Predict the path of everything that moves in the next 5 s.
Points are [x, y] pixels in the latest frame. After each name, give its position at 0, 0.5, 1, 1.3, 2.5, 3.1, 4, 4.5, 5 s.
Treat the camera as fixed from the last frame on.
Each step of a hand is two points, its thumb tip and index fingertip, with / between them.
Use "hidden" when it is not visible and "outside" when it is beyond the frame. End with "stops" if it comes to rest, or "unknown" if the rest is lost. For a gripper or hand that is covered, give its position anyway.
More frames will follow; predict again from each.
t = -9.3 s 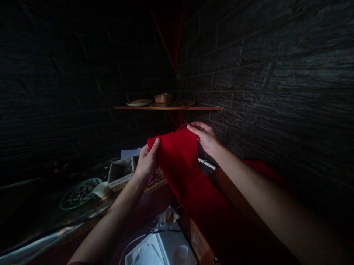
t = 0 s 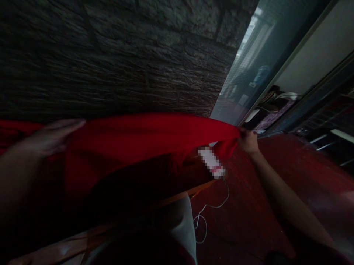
long red fringed scarf: [111, 155] [49, 208] [84, 194] [100, 193] [119, 186] [113, 189] [74, 207] [64, 210] [57, 196]
right hand: [236, 136]/[231, 128] [192, 178]/[190, 168] [206, 147]/[204, 145] [204, 147]/[203, 145] [206, 136]/[207, 138] [207, 135]/[208, 137] [194, 142]/[196, 141] [192, 138]/[196, 146] [172, 153]/[179, 155]

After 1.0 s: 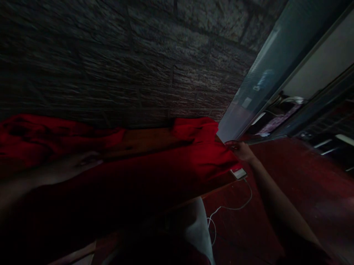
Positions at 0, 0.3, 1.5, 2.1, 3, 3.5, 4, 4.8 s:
long red fringed scarf: [111, 191] [129, 191] [147, 184] [142, 186] [106, 204] [99, 207] [92, 192] [101, 202]
right hand: [227, 148]/[223, 146] [223, 148]/[220, 146] [226, 137]/[225, 139] [227, 136]/[226, 138] [214, 142]/[214, 142] [212, 139]/[214, 147] [197, 152]/[201, 155] [202, 155]/[200, 147]

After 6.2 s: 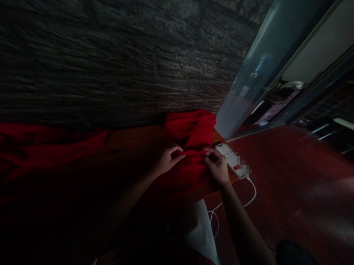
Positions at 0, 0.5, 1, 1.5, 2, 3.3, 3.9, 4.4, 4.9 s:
long red fringed scarf: [108, 199] [104, 199] [102, 196] [100, 199] [101, 200] [100, 203] stops
left hand: [185, 154]/[184, 152] [185, 149]/[186, 149] [183, 149]/[181, 151] [187, 149]/[186, 150] [186, 145]/[185, 147] stops
right hand: [204, 154]/[204, 151] [208, 149]/[208, 151] [201, 149]/[199, 148] [197, 147]/[198, 147] [200, 147]/[201, 141] [196, 147]/[198, 148] [193, 146]/[195, 146] [197, 150]/[199, 146] [197, 147]/[196, 138]

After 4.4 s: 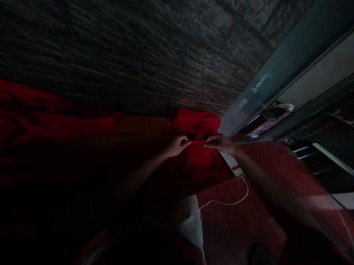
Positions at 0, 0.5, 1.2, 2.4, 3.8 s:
left hand: [191, 141]/[189, 144] [192, 142]/[190, 145] [191, 139]/[190, 143] [135, 156]/[122, 158] [55, 154]/[51, 154]
right hand: [205, 146]/[204, 144] [204, 143]/[203, 135] [202, 138]/[201, 136] stops

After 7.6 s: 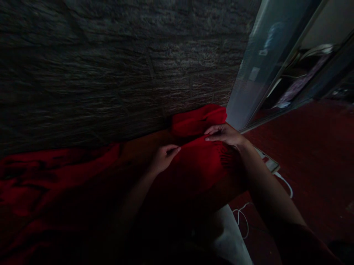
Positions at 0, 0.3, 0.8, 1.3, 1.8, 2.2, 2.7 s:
long red fringed scarf: [115, 219] [115, 221] [119, 215] [122, 212] [119, 212] [121, 213] [126, 208]
left hand: [180, 147]/[181, 147] [181, 149]/[181, 150] [181, 149]/[182, 151] [180, 149]/[182, 150] [182, 152]/[183, 151] [183, 156]/[182, 153] [169, 163]/[170, 160]

